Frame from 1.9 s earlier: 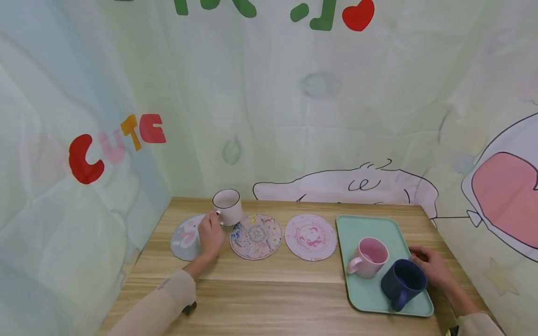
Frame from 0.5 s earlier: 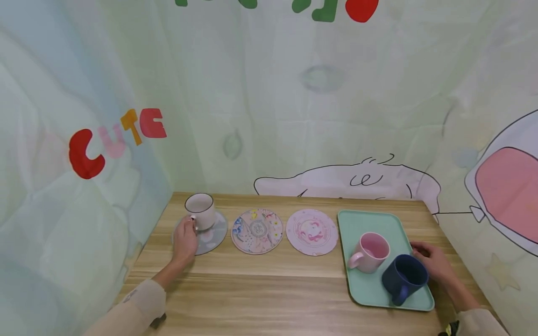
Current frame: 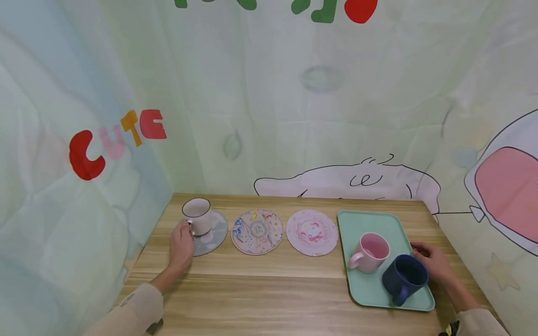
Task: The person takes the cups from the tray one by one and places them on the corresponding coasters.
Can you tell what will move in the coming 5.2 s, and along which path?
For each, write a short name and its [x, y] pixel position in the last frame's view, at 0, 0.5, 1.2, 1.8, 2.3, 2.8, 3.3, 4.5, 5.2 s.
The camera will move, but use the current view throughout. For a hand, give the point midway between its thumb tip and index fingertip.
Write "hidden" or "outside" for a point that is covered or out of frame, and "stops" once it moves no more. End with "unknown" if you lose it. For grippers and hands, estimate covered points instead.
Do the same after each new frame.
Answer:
left hand: [180, 226] [177, 228] [179, 231] [179, 230] [170, 219] [180, 206] [198, 202] [259, 211] [284, 216]

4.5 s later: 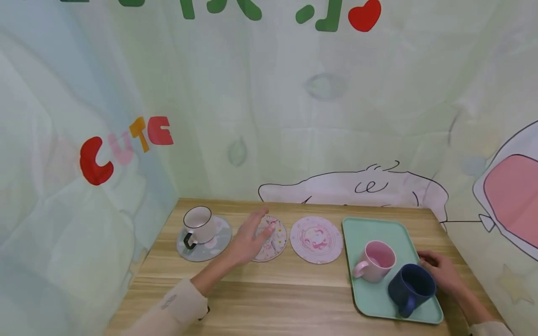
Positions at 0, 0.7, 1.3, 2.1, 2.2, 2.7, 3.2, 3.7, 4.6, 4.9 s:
left hand: [262, 216] [287, 222] [303, 232] [322, 243] [326, 244] [340, 250] [353, 263] [355, 270] stops

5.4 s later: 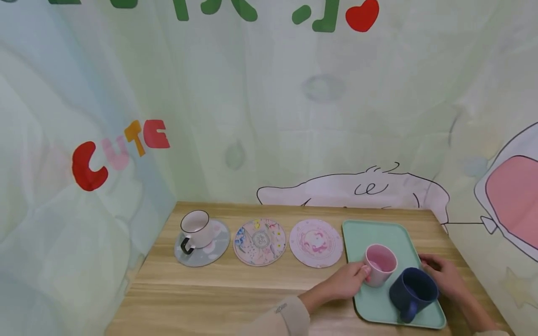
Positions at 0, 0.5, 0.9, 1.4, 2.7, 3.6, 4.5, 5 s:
pink mug: [379, 265] [379, 265] [382, 264] [384, 260] [370, 252] [345, 242] [317, 235] [304, 231]
left hand: [357, 272] [357, 272] [360, 268] [360, 265] [345, 258] [324, 250] [297, 243] [285, 239]

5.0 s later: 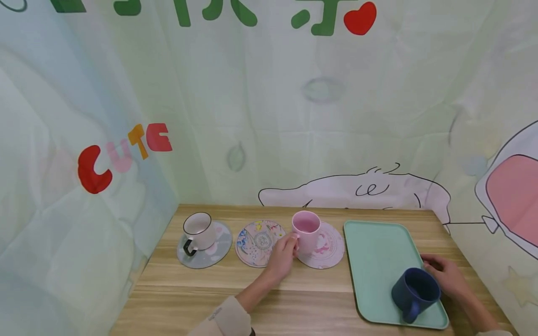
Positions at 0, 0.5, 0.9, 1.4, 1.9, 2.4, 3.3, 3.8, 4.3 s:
pink mug: [306, 231] [296, 226] [289, 225] [280, 222] [270, 222] [262, 224] [259, 229] stops
left hand: [287, 240] [279, 235] [273, 233] [264, 229] [255, 229] [249, 231] [248, 237] stops

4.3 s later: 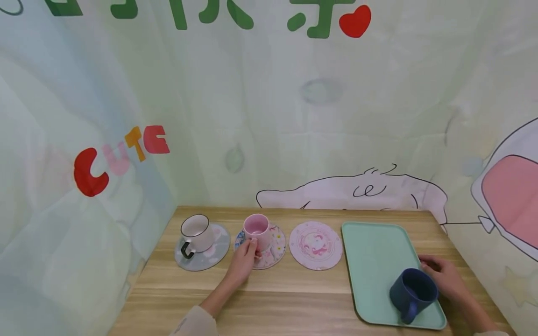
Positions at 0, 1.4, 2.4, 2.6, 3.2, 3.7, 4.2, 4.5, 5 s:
left hand: [248, 242] [234, 221] [252, 211] [259, 213] [276, 218] [290, 227] [305, 237] [311, 243] [329, 254]

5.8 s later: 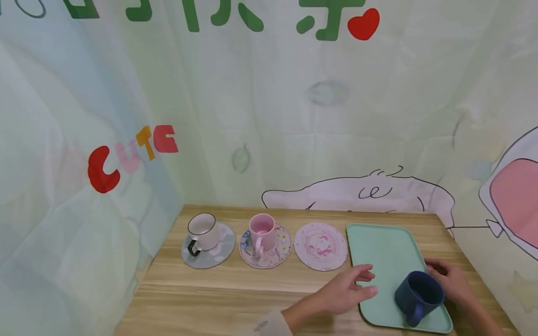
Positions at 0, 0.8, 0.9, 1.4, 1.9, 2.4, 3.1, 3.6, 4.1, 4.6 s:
dark blue mug: [419, 296] [419, 296] [419, 296] [419, 296] [419, 296] [420, 295] [419, 295] [419, 295] [417, 292] [404, 284]
left hand: [363, 275] [390, 302] [392, 304] [402, 312] [403, 314] [406, 317] [399, 307] [398, 305] [393, 297] [382, 289]

